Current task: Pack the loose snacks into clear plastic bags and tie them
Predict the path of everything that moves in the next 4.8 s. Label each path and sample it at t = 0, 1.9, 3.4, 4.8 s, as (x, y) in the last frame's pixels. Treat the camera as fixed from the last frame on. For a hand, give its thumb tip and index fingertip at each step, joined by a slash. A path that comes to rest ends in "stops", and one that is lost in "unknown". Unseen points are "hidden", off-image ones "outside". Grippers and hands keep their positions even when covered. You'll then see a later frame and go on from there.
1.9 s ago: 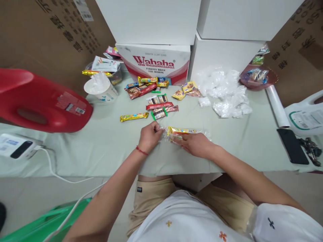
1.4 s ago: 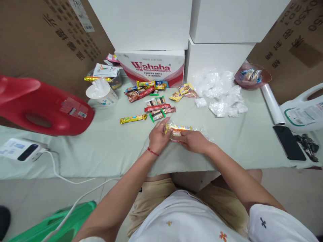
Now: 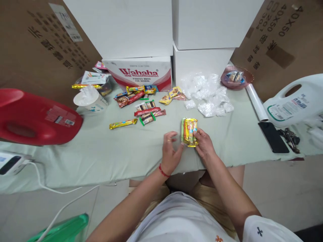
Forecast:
plastic-wrapped bundle of yellow snack bars: (190, 132) (244, 72) stops
white paper cup: (91, 100) (91, 100) (224, 68) (252, 95)
left hand: (184, 142)/(179, 132) (120, 100)/(120, 99) (160, 132)/(159, 127) (198, 102)/(190, 82)
right hand: (193, 131)/(192, 128) (228, 99)/(225, 99) (216, 69)/(236, 47) (268, 93)/(248, 94)

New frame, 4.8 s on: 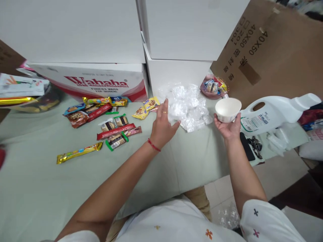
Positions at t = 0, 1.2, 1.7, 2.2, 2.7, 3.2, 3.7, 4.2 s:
white paper cup: (228, 110) (236, 40) hidden hidden hidden hidden hidden hidden
clear plastic bowl: (33, 99) (33, 99) (33, 99) (31, 115) (142, 119) (203, 156) (199, 146) (140, 104)
flat white snack packet: (23, 85) (23, 85) (23, 85) (32, 103) (154, 115) (218, 160) (212, 148) hidden
long gold snack bar: (16, 101) (16, 101) (16, 101) (11, 119) (131, 127) (198, 156) (192, 145) hidden
left hand: (178, 122)/(167, 101) (125, 170)/(127, 166) (37, 125)/(35, 120) (49, 125)/(45, 123) (144, 147)/(148, 142) (197, 175)/(205, 175) (188, 170)/(193, 158) (116, 155)/(112, 148)
right hand: (241, 111)/(225, 109) (224, 54)/(233, 44) (203, 142)/(203, 141) (205, 149)/(205, 148) (197, 142)/(191, 140) unknown

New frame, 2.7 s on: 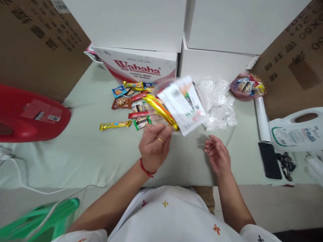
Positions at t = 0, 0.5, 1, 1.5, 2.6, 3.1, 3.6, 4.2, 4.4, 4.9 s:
clear plastic bowl: (172, 106) (227, 156) (219, 146) (169, 93) (259, 119) (255, 101) (250, 97) stops
flat white snack packet: (183, 105) (246, 164) (233, 152) hidden hidden hidden hidden hidden hidden hidden
long gold snack bar: (161, 112) (222, 154) (212, 143) hidden hidden hidden hidden hidden hidden hidden
white plastic bowl: (94, 58) (94, 58) (94, 58) (94, 58) (94, 58) (94, 58) (94, 58) (94, 58) (93, 66) (91, 81)
pink snack packet: (91, 49) (91, 49) (91, 49) (91, 49) (91, 49) (91, 49) (91, 49) (91, 49) (83, 56) (69, 69)
light blue snack packet: hidden hidden hidden (163, 98) (147, 92) stops
left hand: (168, 133)/(173, 129) (216, 173)/(224, 175) (206, 166)/(214, 156) (141, 135)/(138, 128) (197, 147)/(204, 143) (152, 157)/(156, 151) (148, 155)/(152, 150) (103, 81)/(99, 74) unknown

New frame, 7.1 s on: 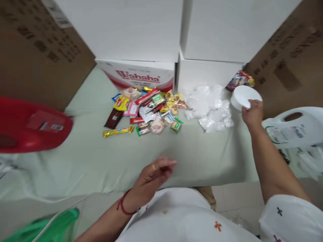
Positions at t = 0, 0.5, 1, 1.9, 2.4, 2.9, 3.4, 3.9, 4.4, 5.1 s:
clear plastic bag: hidden (208, 120) (205, 125) (178, 164) (182, 168) (180, 168) (175, 160) (177, 167) (178, 169) (178, 165)
right hand: (242, 109)/(245, 103) (213, 122)/(212, 120) (209, 112)/(206, 110) (186, 165)/(187, 165) (195, 163)/(197, 163) (184, 173)/(188, 161) (196, 168)/(195, 165) (179, 169)/(177, 167) (179, 172)/(181, 170) (180, 166)/(179, 165)

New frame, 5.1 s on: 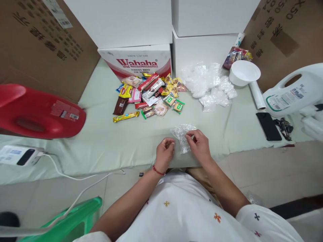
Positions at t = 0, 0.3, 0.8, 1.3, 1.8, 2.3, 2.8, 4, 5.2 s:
clear plastic bag: (184, 136) (192, 134) (190, 143) (191, 146) (195, 145) (198, 145) (198, 146) (192, 141) (190, 132)
left hand: (177, 143)/(175, 142) (171, 143)/(168, 143) (182, 137)/(179, 140) (184, 139)/(182, 140) (186, 138)/(184, 139) (187, 138)/(185, 140) (189, 140)/(185, 142) (185, 143)/(185, 143) (174, 138)/(173, 140)
right hand: (185, 135)/(184, 136) (176, 136)/(175, 137) (188, 136)/(188, 138) (189, 139)/(188, 141) (195, 138)/(195, 141) (199, 138)/(198, 141) (199, 139)/(197, 142) (193, 135)/(192, 136) (193, 127)/(198, 118)

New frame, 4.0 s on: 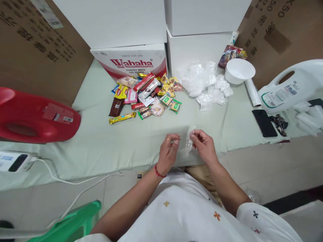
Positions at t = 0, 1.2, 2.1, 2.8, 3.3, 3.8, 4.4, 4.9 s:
clear plastic bag: (190, 141) (188, 132) (185, 141) (170, 130) (170, 135) (171, 137) (169, 139) (174, 141)
left hand: (182, 142)/(183, 142) (171, 138)/(171, 140) (169, 131)/(165, 141) (154, 128)/(158, 136) (157, 130)/(162, 135) (149, 125)/(154, 133) (148, 129)/(153, 135) (144, 137)/(138, 130)
right hand: (190, 135)/(189, 136) (191, 126)/(196, 117) (206, 121)/(204, 125) (195, 130)/(195, 129) (180, 123)/(183, 123) (194, 141)/(193, 140) (187, 135)/(186, 137) (199, 131)/(199, 135)

